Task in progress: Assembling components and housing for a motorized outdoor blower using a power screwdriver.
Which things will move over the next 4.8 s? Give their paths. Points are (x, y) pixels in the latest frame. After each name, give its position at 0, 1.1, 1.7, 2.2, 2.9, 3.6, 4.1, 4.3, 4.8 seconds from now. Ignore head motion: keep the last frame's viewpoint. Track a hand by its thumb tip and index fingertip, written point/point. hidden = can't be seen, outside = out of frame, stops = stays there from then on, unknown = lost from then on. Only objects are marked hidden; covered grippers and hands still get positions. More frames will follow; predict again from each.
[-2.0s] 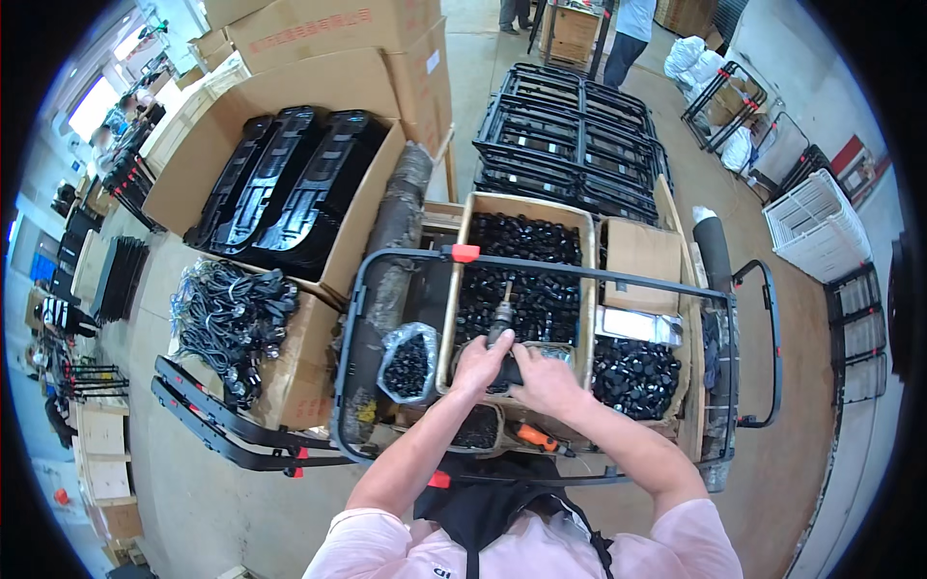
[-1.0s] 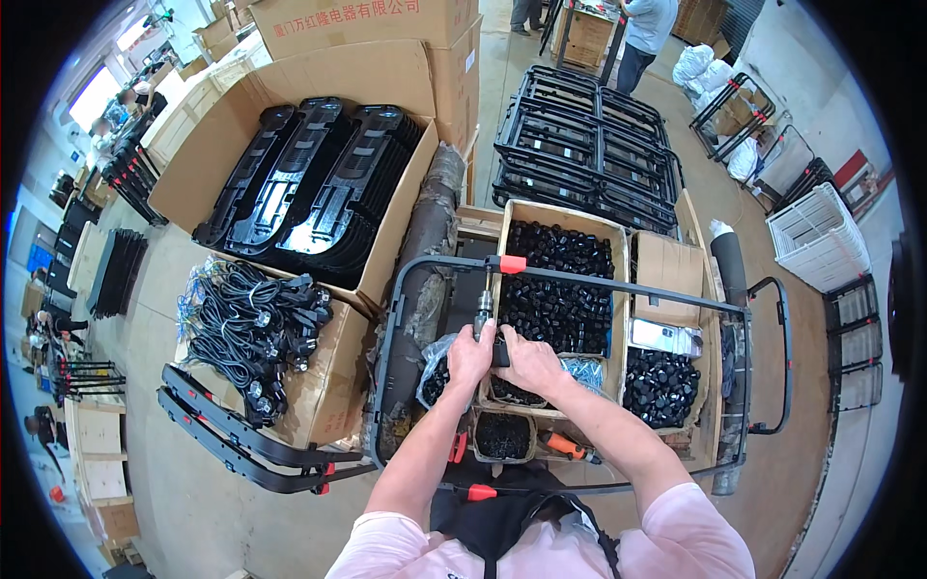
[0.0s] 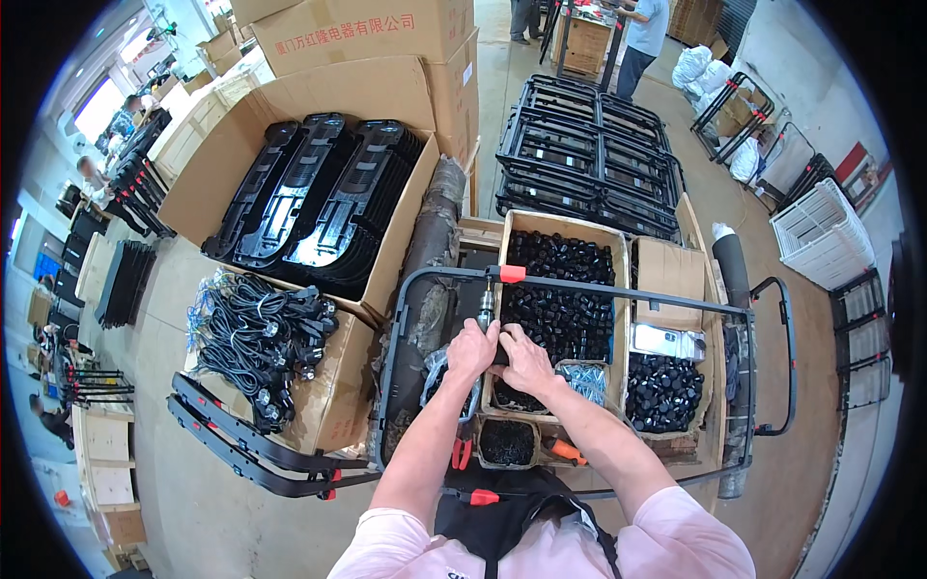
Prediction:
black pneumatic drill: (488, 333) (502, 341) (506, 339) (506, 333) (508, 325) (508, 329) (506, 336) (507, 361) (498, 501)
left hand: (497, 323)/(473, 332) (515, 340)/(486, 350) (517, 336)/(490, 346) (515, 329)/(488, 340) (518, 322)/(491, 333) (520, 328)/(493, 339) (520, 335)/(492, 343) (518, 356)/(489, 363) (513, 507)/(499, 501)
right hand: (497, 369)/(500, 340) (511, 387)/(521, 352) (515, 382)/(525, 348) (514, 377)/(525, 342) (517, 368)/(527, 328) (515, 375)/(521, 347) (514, 381)/(520, 352) (514, 406)/(520, 374) (511, 543)/(518, 516)

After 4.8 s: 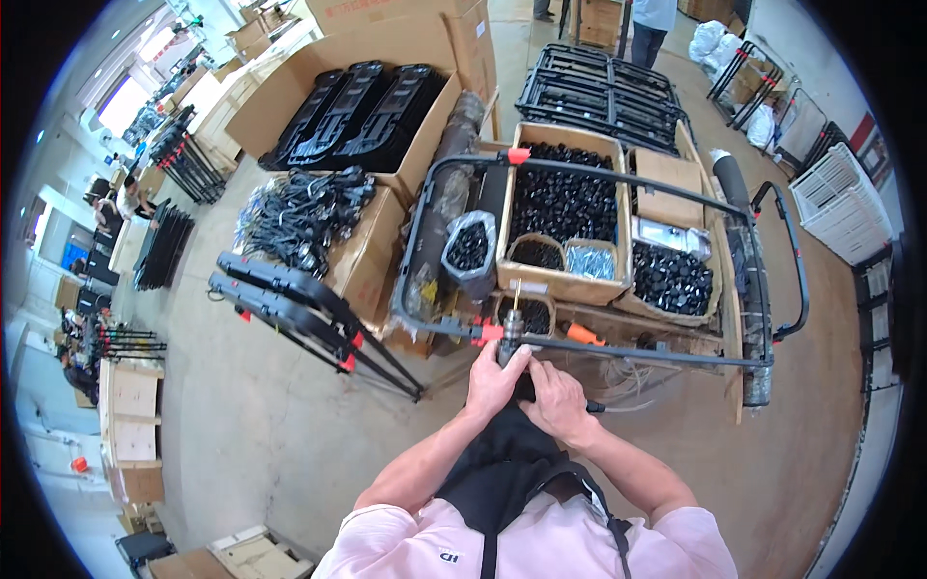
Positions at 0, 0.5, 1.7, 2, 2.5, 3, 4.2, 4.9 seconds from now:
black pneumatic drill: (510, 346) (469, 409) (466, 386) (465, 386) (464, 392) (482, 403) (489, 391) (488, 391)
left hand: (524, 349)/(512, 353) (481, 397)/(480, 407) (484, 376)/(478, 386) (484, 375)/(478, 386) (482, 383)/(475, 394) (496, 393)/(489, 403) (501, 381)/(493, 390) (503, 381)/(495, 387)
right hand: (525, 404)/(530, 360) (490, 448)/(494, 412) (484, 428)/(497, 389) (483, 427)/(488, 403) (482, 436)/(488, 410) (494, 446)/(503, 414) (503, 433)/(515, 391) (503, 432)/(507, 407)

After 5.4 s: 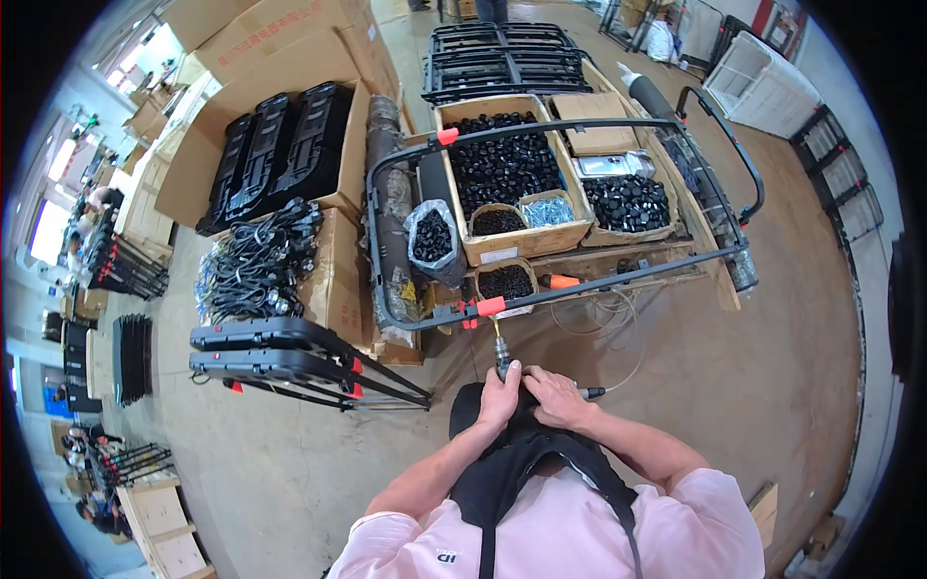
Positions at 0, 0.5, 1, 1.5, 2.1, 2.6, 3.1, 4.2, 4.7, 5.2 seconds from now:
black pneumatic drill: (504, 368) (588, 354) (654, 273) (660, 278) (667, 273) stops
black threaded foot knob: hidden hidden hidden (605, 224) (650, 133) (653, 121) (658, 121) stops
black threaded foot knob: hidden hidden hidden hidden (646, 222) (708, 231) (739, 247) (737, 254) (735, 253) (739, 260)
left hand: (515, 363)/(507, 373) (575, 362)/(566, 359) (620, 231)/(612, 228) (603, 219)/(608, 219) (657, 134)/(652, 133) (653, 123)/(656, 117) (659, 123)/(662, 118) (658, 120)/(661, 115) (659, 119)/(661, 115) (665, 125)/(664, 122)
right hand: (536, 407)/(525, 380) (596, 385)/(601, 359) (656, 288)/(665, 274) (670, 310)/(668, 315) (648, 233)/(648, 233) (709, 237)/(704, 228) (738, 253)/(739, 243) (733, 254)/(738, 253) (732, 251)/(742, 252) (737, 268)/(748, 271)

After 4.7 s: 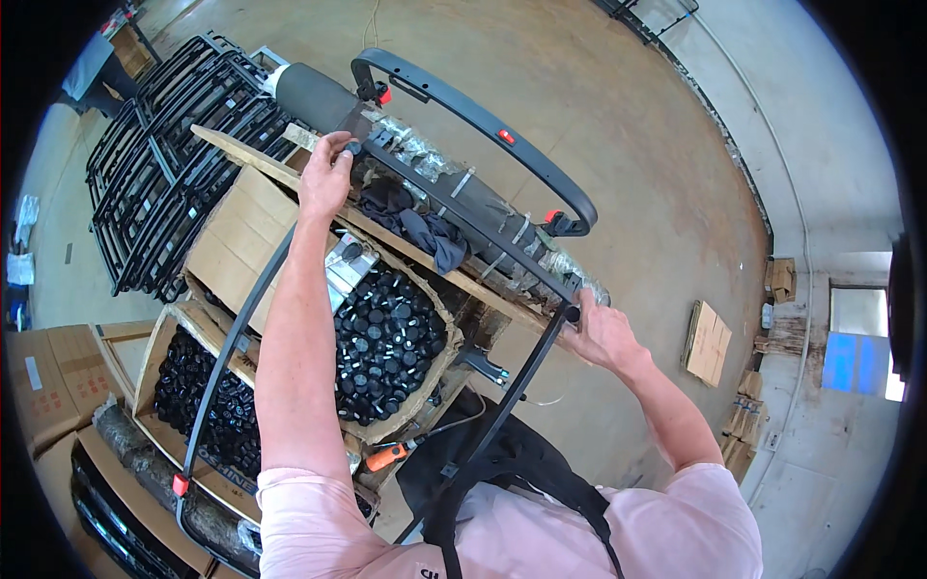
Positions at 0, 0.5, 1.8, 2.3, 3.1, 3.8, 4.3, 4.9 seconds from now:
black metal frame with red clips: (246, 313) (246, 313) (246, 320) (246, 320) (255, 304) (235, 331) (240, 309) (251, 263)
left hand: (352, 148)/(352, 133) (367, 148)/(364, 137) (384, 147)/(336, 124) (380, 144)/(347, 137) (415, 504)/(413, 501) (414, 495)/(415, 499) (412, 487)/(411, 487) (371, 563)/(368, 561)
right hand: (566, 319)/(581, 299) (581, 333)/(599, 323) (567, 318)/(583, 313) (568, 312)/(587, 315) (360, 134)/(363, 135) (367, 140)/(362, 135) (364, 125)/(368, 116) (360, 126)/(381, 120)

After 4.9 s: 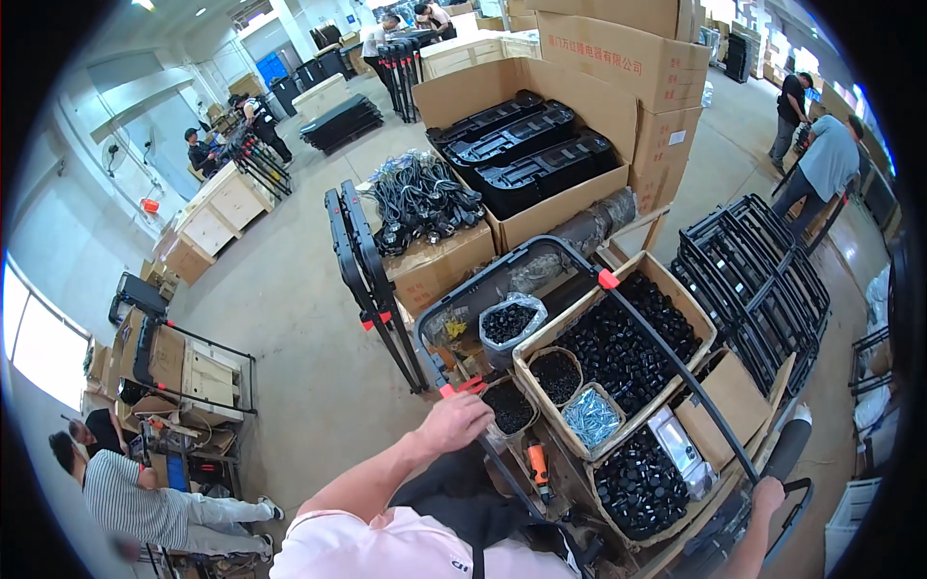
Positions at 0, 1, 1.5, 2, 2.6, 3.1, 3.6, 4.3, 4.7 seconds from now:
black metal frame with red clips: (687, 376) (691, 375) (685, 371) (673, 354) stops
black power cord with colored wire ends: hidden (396, 197) (377, 133) (547, 340) (528, 463) (489, 491) (413, 473) (398, 433) (420, 419)
left hand: (490, 421)/(488, 416) (395, 204)/(394, 207) (384, 149)/(389, 159) (512, 363)/(504, 381) (513, 471)/(497, 488) (451, 493)/(448, 495) (410, 370)/(445, 354) (412, 381)/(419, 398) (432, 382)/(436, 393)
right hand: (766, 477)/(765, 490) (575, 491)/(579, 502) (563, 455)/(570, 471) (609, 325)/(594, 321) (680, 442)/(660, 441) (657, 459)/(627, 450) (429, 489)/(402, 495) (402, 444)/(395, 456) (417, 427)/(412, 435)

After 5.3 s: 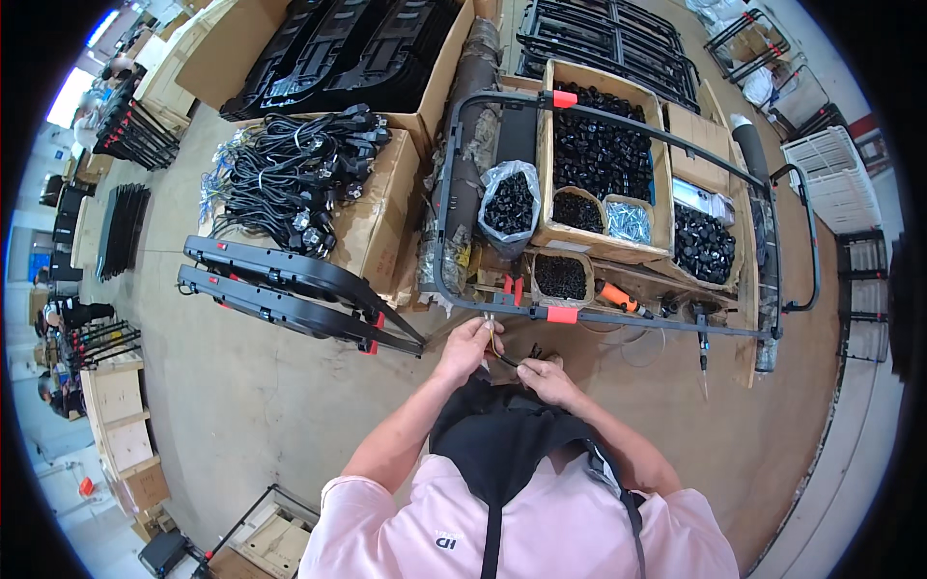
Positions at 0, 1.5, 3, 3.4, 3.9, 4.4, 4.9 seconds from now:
black power cord with colored wire ends: (510, 363) (492, 345) (472, 343) (472, 347) (475, 314) (478, 297) (480, 287)
left hand: (487, 323)/(497, 329) (453, 331)/(455, 328) (466, 371)/(468, 364) (469, 374)/(472, 360) (471, 336)/(479, 336) (478, 321)/(486, 321) (479, 311)/(489, 312)
right hand: (519, 369)/(516, 377) (500, 353)/(492, 363) (482, 267)/(487, 272) (475, 255)/(477, 265) (499, 209)/(493, 221) (484, 182)/(480, 192) (478, 244)/(485, 255)

